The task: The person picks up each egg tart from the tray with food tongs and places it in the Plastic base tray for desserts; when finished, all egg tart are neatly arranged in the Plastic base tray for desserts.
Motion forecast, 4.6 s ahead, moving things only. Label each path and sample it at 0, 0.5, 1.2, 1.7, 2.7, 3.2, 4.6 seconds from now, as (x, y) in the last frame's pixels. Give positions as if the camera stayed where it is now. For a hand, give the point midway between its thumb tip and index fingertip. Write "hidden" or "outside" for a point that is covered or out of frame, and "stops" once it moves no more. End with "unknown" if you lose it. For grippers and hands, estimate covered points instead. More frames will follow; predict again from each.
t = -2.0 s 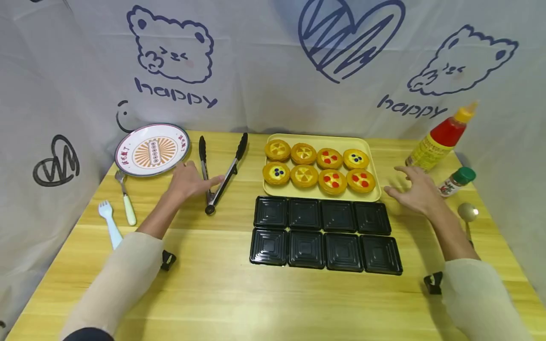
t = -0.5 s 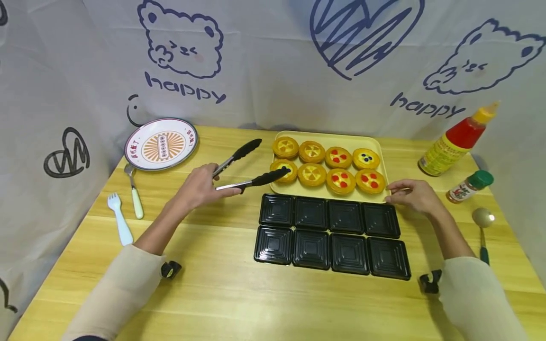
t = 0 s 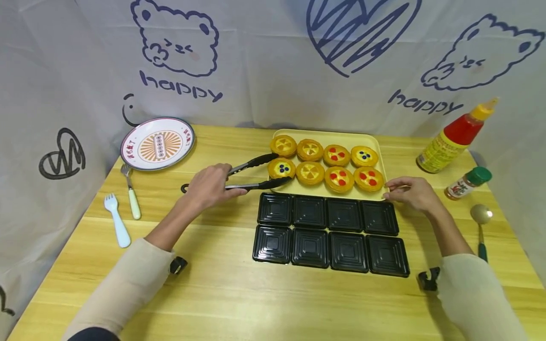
black-tipped metal food tongs: (237, 179) (232, 190) (226, 208) (233, 192) (260, 179) (255, 206) (297, 180)
egg tart with blueberries: (282, 170) (281, 178) (277, 203) stops
egg tart with yellow fruit pieces: (310, 173) (310, 173) (310, 173) (310, 173) (310, 176) (310, 207) (311, 209)
left hand: (238, 185) (232, 191) (225, 206) (236, 192) (260, 188) (257, 207) (291, 187)

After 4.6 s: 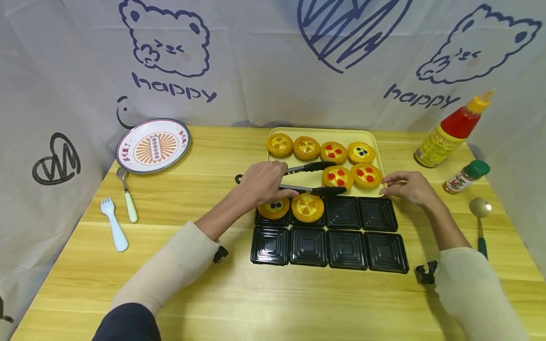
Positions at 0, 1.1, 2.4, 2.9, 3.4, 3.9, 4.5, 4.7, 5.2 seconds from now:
black-tipped metal food tongs: (293, 179) (313, 181) (333, 180) (341, 203) (328, 197) (253, 158) (243, 153) (241, 155) (222, 182)
egg tart with red fruit pieces: (337, 179) (345, 209) stops
egg tart with red fruit pieces: (366, 175) (366, 175) (376, 180) (382, 207) stops
egg tart with yellow fruit pieces: (279, 145) (279, 145) (279, 145) (279, 145) (279, 145) (279, 145) (279, 145) (278, 147) (276, 171)
left hand: (287, 186) (306, 191) (323, 192) (328, 210) (320, 203) (255, 167) (241, 161) (239, 163) (222, 185)

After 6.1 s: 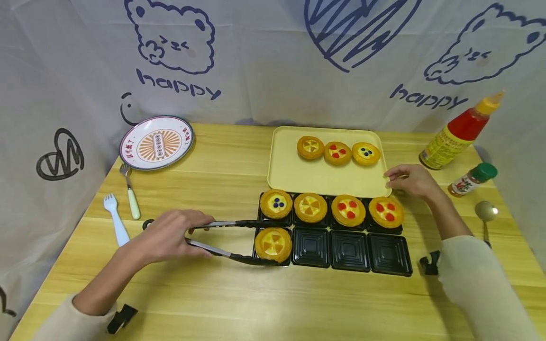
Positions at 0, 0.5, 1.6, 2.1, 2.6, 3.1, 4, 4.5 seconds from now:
black-tipped metal food tongs: (212, 237) (220, 216) (263, 156) (247, 190) (255, 220) (256, 220) (294, 152) (295, 153)
egg tart with yellow fruit pieces: (311, 148) (311, 148) (309, 147) (310, 189) (315, 236) (318, 245) stops
left hand: (214, 234) (221, 213) (260, 164) (249, 192) (253, 220) (255, 219) (291, 156) (291, 161)

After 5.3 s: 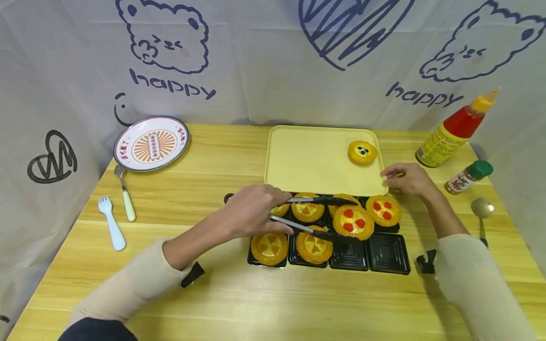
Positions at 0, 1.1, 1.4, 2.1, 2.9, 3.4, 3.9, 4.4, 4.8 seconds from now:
black-tipped metal food tongs: (293, 212) (300, 216) (312, 182) (330, 154) (326, 164) (330, 220) (343, 235) (334, 233) (285, 206)
egg tart with red fruit pieces: (353, 223) (351, 249) stops
egg tart with blueberries: (363, 152) (363, 152) (363, 152) (361, 153) (377, 161) (390, 233) (391, 248) (388, 252) (388, 252)
left hand: (289, 212) (296, 217) (306, 186) (321, 165) (319, 175) (324, 221) (329, 241) (326, 239) (290, 209)

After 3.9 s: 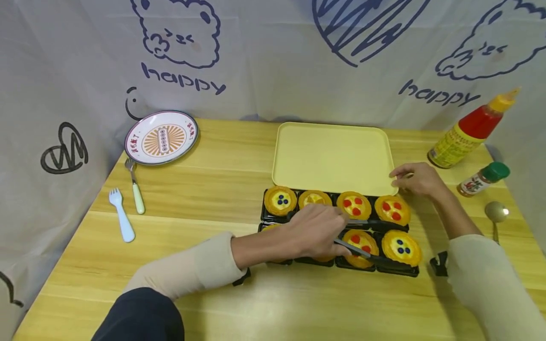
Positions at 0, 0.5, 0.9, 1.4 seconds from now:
black-tipped metal food tongs: (352, 235) (343, 232) (294, 204) (230, 180)
left hand: (337, 241) (334, 238) (299, 207) (235, 177)

